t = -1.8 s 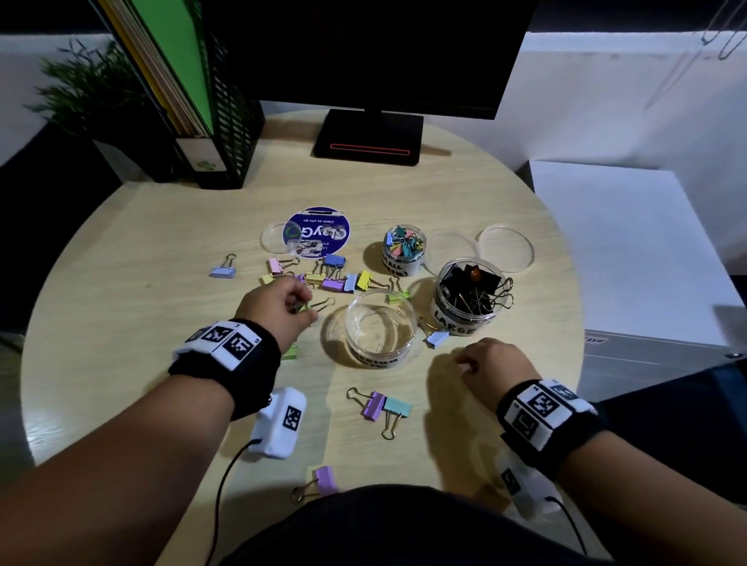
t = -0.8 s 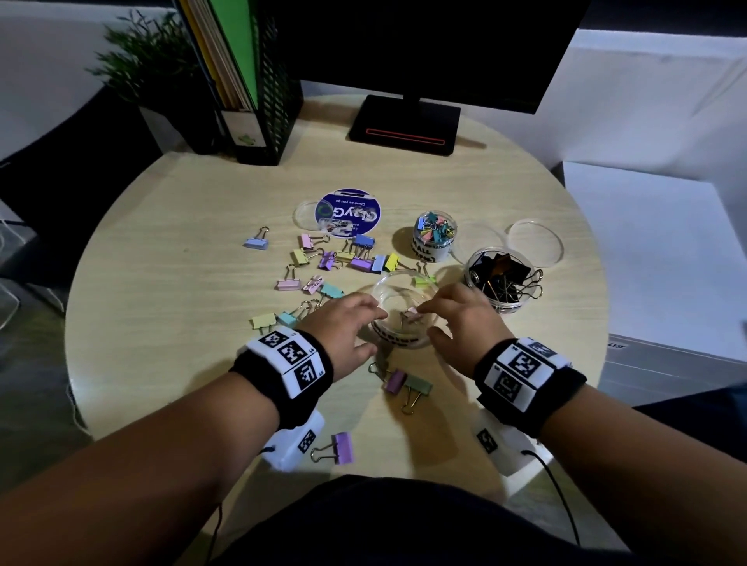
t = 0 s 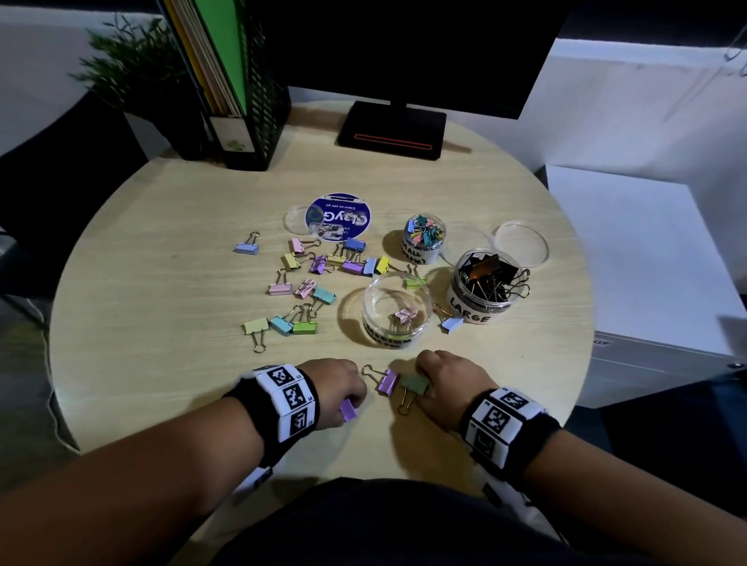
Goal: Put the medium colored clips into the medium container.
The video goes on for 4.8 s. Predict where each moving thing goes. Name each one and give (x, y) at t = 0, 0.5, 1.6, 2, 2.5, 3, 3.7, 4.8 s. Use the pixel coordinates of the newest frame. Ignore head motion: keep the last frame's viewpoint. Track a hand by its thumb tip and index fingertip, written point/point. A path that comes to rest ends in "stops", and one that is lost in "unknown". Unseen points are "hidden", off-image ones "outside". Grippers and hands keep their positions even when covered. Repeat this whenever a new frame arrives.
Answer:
medium clear container: (396, 312) (396, 312) (402, 323) (401, 322) (396, 323) (392, 323) (392, 323) (369, 328)
purple binder clip: (348, 410) (383, 302) (387, 319) (387, 319) (387, 319) (387, 319) (387, 319) hidden
mint binder clip: (413, 383) (418, 394) (401, 331) (401, 331) (401, 331) (401, 331) hidden hidden
light blue binder clip: (452, 323) (452, 323) (458, 316) (440, 320) (416, 326) (346, 345) stops
purple binder clip: (388, 382) (388, 382) (388, 382) (388, 382) (388, 382) (389, 391) hidden (355, 328)
pale yellow binder clip: (256, 326) (256, 326) (256, 326) (256, 326) (256, 326) (262, 328) (270, 331) (343, 316)
left hand: (344, 414)/(355, 405) (391, 309)/(387, 305) (392, 327)/(387, 286) (391, 328)/(387, 288) (388, 326)/(388, 290) (286, 336)/(283, 307) (276, 348)/(269, 324) (358, 329)/(363, 312)
right hand: (417, 393)/(414, 367) (425, 399)/(396, 367) (440, 309)/(441, 302) (449, 345)/(452, 332) (410, 326)/(415, 318) (379, 387)/(377, 386) (383, 347)/(379, 342) (363, 352)/(380, 288)

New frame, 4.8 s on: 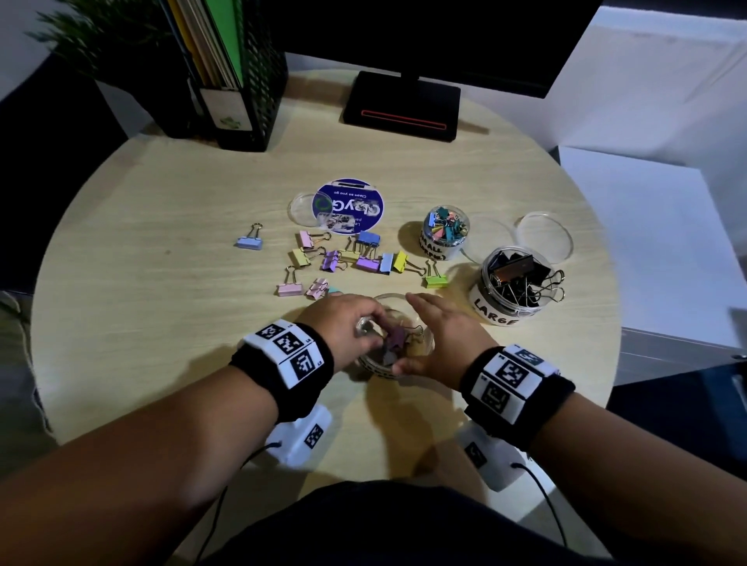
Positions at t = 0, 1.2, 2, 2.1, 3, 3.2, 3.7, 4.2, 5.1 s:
medium clear container: (394, 337) (377, 340) (377, 340) (377, 340) (377, 340) (377, 340) (377, 340) (377, 340) (370, 342)
green binder clip: hidden (322, 334) (316, 342) (316, 343) (323, 342) (320, 344) (347, 318) hidden hidden
green binder clip: (435, 281) (399, 323) (388, 315) (388, 315) (388, 315) (388, 315) hidden hidden hidden
bright yellow binder clip: (399, 261) (399, 261) (399, 261) (399, 261) (399, 261) (399, 261) (399, 261) (399, 263) (380, 325)
left hand: (382, 338)/(386, 319) (320, 343)/(330, 314) (316, 351)/(321, 334) (312, 350)/(320, 334) (320, 334)/(322, 310) (330, 358)/(325, 325) (356, 333)/(345, 310) (372, 345)/(370, 287) (373, 371)/(363, 289)
right hand: (390, 365)/(404, 291) (386, 327)/(383, 319) (407, 331)/(402, 309) (407, 333)/(401, 310) (412, 326)/(399, 308) (408, 325)/(395, 308) (431, 276)/(423, 263) (408, 271)/(397, 252) (368, 332)/(381, 313)

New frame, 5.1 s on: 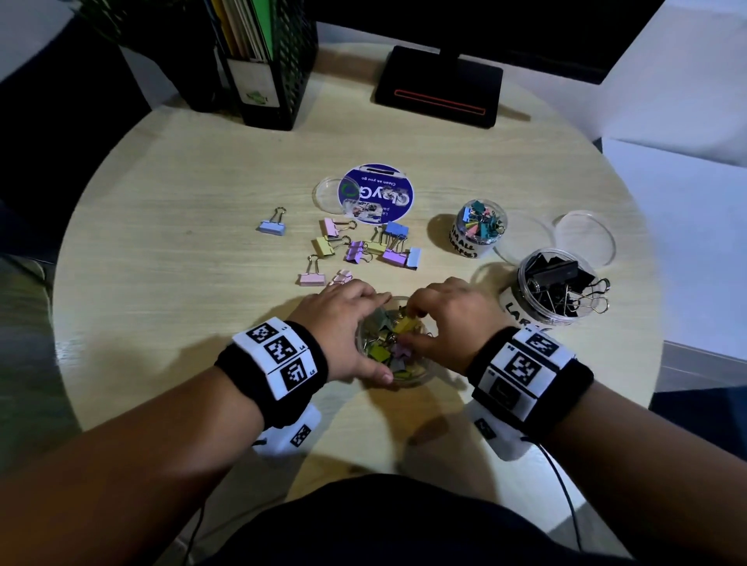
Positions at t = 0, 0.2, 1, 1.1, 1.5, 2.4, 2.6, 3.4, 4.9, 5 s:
medium clear container: (396, 343) (399, 344) (394, 359) stops
pink binder clip: (312, 279) (312, 279) (337, 286) (340, 287) (346, 312) (360, 366) stops
pink patterned binder clip: (341, 278) (341, 278) (341, 278) (341, 278) (341, 278) (339, 285) (339, 287) (397, 354) (379, 362) (379, 362)
light blue binder clip: (413, 258) (413, 258) (413, 258) (413, 258) (413, 258) (435, 280) (439, 277) hidden (416, 345) (416, 345)
purple binder clip: (394, 258) (394, 258) (394, 258) (394, 258) (394, 258) (403, 273) (410, 268) (401, 296) (444, 296) (420, 300)
left hand: (398, 374)/(390, 285) (396, 354)/(388, 285) (332, 297)/(335, 284) (348, 302)/(352, 286) (394, 365)/(397, 338) (338, 292)/(354, 276) (341, 296)/(345, 277) (408, 376)/(410, 339) (350, 308)/(359, 291) (346, 308)/(360, 292)
right hand: (395, 332)/(408, 312) (413, 322)/(411, 291) (423, 336)/(405, 315) (422, 336)/(405, 314) (416, 322)/(413, 312) (438, 275)/(437, 274) (429, 280)/(435, 273) (434, 341)/(424, 326) (437, 300)/(442, 286) (419, 309)/(418, 297)

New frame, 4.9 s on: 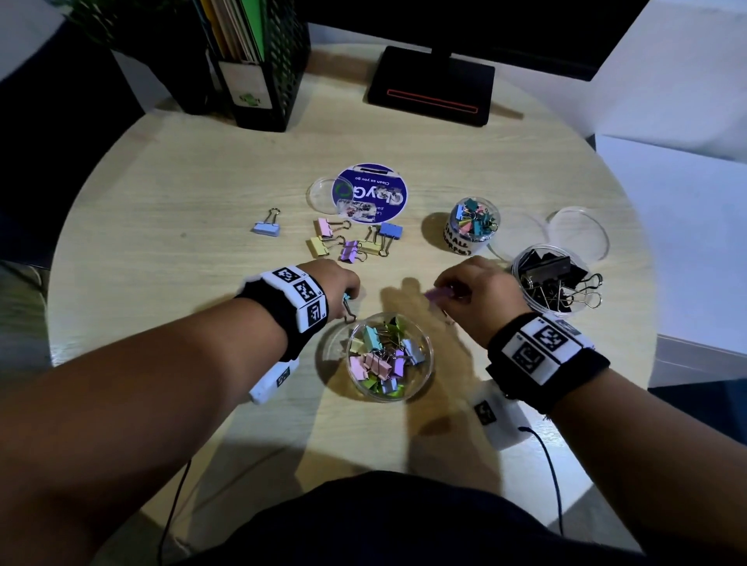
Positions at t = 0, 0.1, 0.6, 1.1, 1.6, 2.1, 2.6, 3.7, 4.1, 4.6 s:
purple binder clip: (438, 294) (413, 298) (411, 356) (404, 374) stops
mint binder clip: (347, 299) (348, 297) (334, 287) (393, 343) (389, 338) stops
pale yellow binder clip: (319, 246) (319, 246) (319, 246) (319, 246) (322, 249) (325, 252) (357, 273) hidden hidden hidden
blue binder clip: (391, 231) (391, 231) (391, 231) (391, 231) (391, 231) (391, 231) (387, 233) (439, 302) (428, 298) (410, 334)
left hand: (345, 308)/(354, 291) (340, 308)/(355, 292) (340, 298)/(346, 283) (394, 343)/(420, 335) (340, 263)/(349, 240) (328, 261)/(328, 229) (361, 289)/(364, 270) (354, 320)/(367, 303) (353, 320)/(365, 308) (351, 314)/(367, 305)
right hand: (431, 298)/(436, 284) (412, 308)/(411, 295) (411, 350)/(402, 341) (421, 341)/(408, 325) (417, 333)/(404, 317) (405, 257)/(399, 247) (417, 254)/(386, 233) (446, 305)/(432, 295) (421, 306)/(415, 286) (382, 350)/(382, 323)

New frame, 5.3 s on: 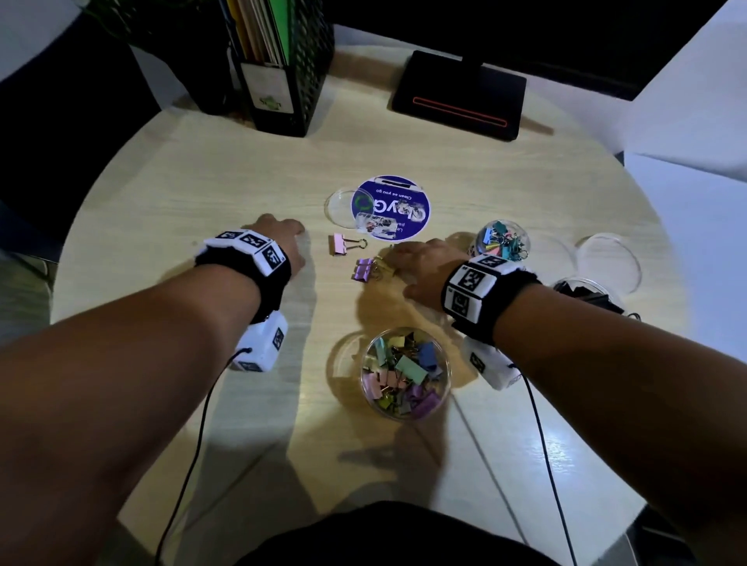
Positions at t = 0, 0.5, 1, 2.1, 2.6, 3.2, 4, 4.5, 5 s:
light blue binder clip: (301, 261) (314, 273) (388, 360) (378, 386) (378, 386) (378, 386) (378, 386) (378, 386) hidden
pale yellow binder clip: (385, 266) (419, 296) hidden (422, 393) stops
purple patterned binder clip: (363, 270) (363, 270) (363, 270) hidden (359, 288) (375, 311) (399, 346) (399, 346) hidden
pink binder clip: (337, 244) (337, 244) (337, 244) (337, 244) (337, 244) (337, 244) (343, 268) (388, 343) (391, 384)
left hand: (299, 258)/(296, 229) (315, 276)/(323, 266) (394, 370)/(400, 344) (367, 296)/(383, 260) (368, 288)/(379, 289) (415, 352)/(422, 321) (331, 276)/(332, 277) (388, 346)/(390, 345) (402, 396)/(418, 335)
right hand: (407, 291)/(383, 257) (412, 307)/(421, 294) (459, 354)/(455, 343) (424, 391)/(425, 372) (464, 384)/(443, 367) (464, 379)/(439, 364) (472, 383)/(437, 364) (466, 377)/(433, 350) (446, 405)/(430, 374)

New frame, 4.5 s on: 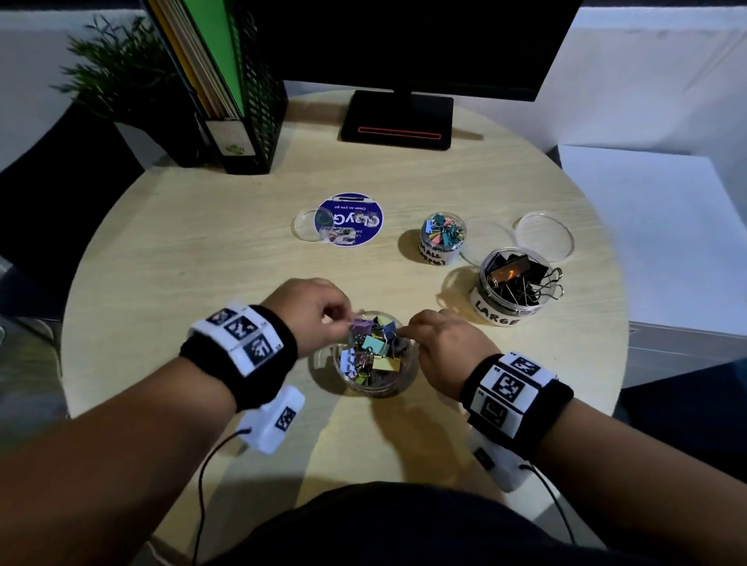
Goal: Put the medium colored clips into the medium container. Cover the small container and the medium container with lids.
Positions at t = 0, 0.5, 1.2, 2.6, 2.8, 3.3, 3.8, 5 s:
medium clear container: (376, 354) (376, 354) (376, 354) (376, 354) (376, 354) (404, 329) (403, 325) (377, 343)
large container of black clips: (511, 286) (511, 286) (511, 286) (511, 286) (508, 286) (432, 264) (417, 263) (417, 263)
clear round lid: (487, 243) (487, 243) (487, 243) (487, 243) (487, 243) (487, 243) (483, 242) (474, 336)
pink binder clip: (345, 320) (354, 356) (355, 364) hidden hidden hidden hidden hidden
left hand: (348, 324)/(350, 323) (366, 365)/(374, 313) (374, 376)/(373, 334) (404, 342)/(413, 316) (415, 349)/(425, 317) (412, 349)/(417, 334) (410, 362)/(418, 336) (381, 381)/(366, 289)
right hand: (421, 343)/(393, 327) (404, 366)/(391, 346) (415, 389)/(373, 347) (560, 274)/(570, 238) (501, 311)/(534, 249) (432, 296)/(460, 223) (484, 287)/(482, 256) (452, 401)/(460, 317)

